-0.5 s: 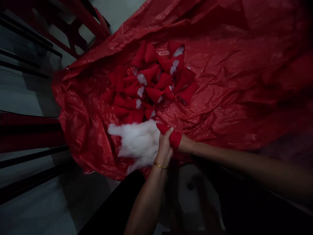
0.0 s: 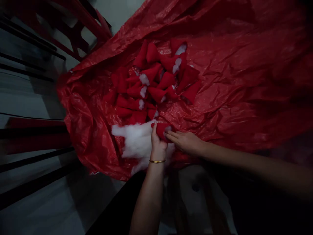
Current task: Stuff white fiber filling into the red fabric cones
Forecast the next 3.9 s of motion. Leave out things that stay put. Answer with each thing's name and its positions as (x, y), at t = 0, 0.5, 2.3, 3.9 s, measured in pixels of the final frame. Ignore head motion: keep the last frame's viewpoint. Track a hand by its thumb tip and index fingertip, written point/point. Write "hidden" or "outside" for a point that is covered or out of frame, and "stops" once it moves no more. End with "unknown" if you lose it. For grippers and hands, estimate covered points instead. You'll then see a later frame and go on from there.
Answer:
right hand: (177, 142)/(166, 137) (178, 135)/(172, 128) (173, 137)/(170, 137) (206, 97)/(196, 90)

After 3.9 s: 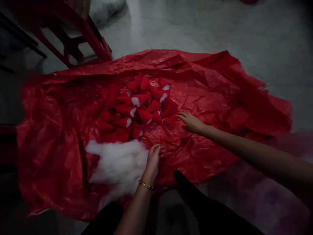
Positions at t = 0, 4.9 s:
left hand: (161, 146)/(160, 145) (153, 144)/(152, 143)
right hand: (183, 125)/(177, 118) (171, 123)/(167, 115)

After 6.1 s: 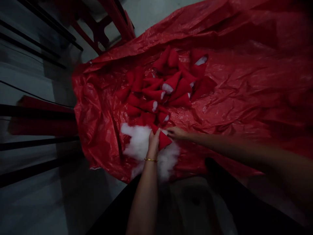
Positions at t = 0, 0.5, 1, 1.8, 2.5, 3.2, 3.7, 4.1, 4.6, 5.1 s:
red fabric cone: (163, 139) (169, 133) (186, 132) (181, 136) (183, 134) (191, 141) (182, 137) (200, 141) (186, 137) (190, 138)
tuft of white fiber filling: hidden (196, 138) (192, 130) (188, 146) hidden hidden (189, 150) (191, 145) (194, 139) hidden
left hand: (160, 128)/(159, 129) (164, 123)/(166, 122) (183, 122)/(180, 121) (181, 124)/(178, 123) (185, 123)/(180, 119) (199, 129)/(185, 121) (183, 125)/(175, 123) (208, 135)/(190, 127) (178, 124)/(179, 123) (190, 130)/(183, 126)
right hand: (166, 132)/(169, 132) (200, 138)/(199, 137) (195, 137)/(186, 133) (192, 152)/(186, 150) (196, 152)/(186, 147) (191, 154)/(183, 150) (196, 152)/(186, 148) unknown

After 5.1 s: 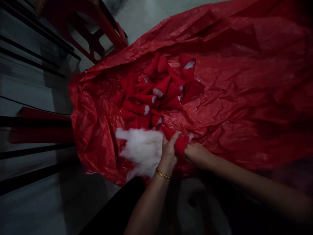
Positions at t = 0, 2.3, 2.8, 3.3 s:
red fabric cone: (177, 140) (202, 132) hidden hidden
red fabric cone: (140, 109) (140, 109) (140, 109) (146, 102)
left hand: (177, 133)/(172, 129) (184, 129)/(186, 126) unknown

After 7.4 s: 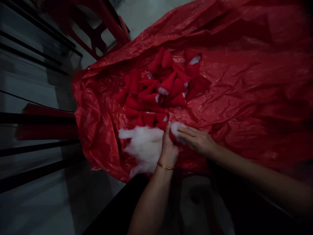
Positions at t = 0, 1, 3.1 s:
red fabric cone: (167, 130) (168, 127) (179, 135)
left hand: (170, 122)/(174, 122) (165, 119)/(169, 121) (186, 128)/(174, 122)
right hand: (184, 138)/(176, 135) (189, 141)/(178, 131) (181, 146)/(177, 147)

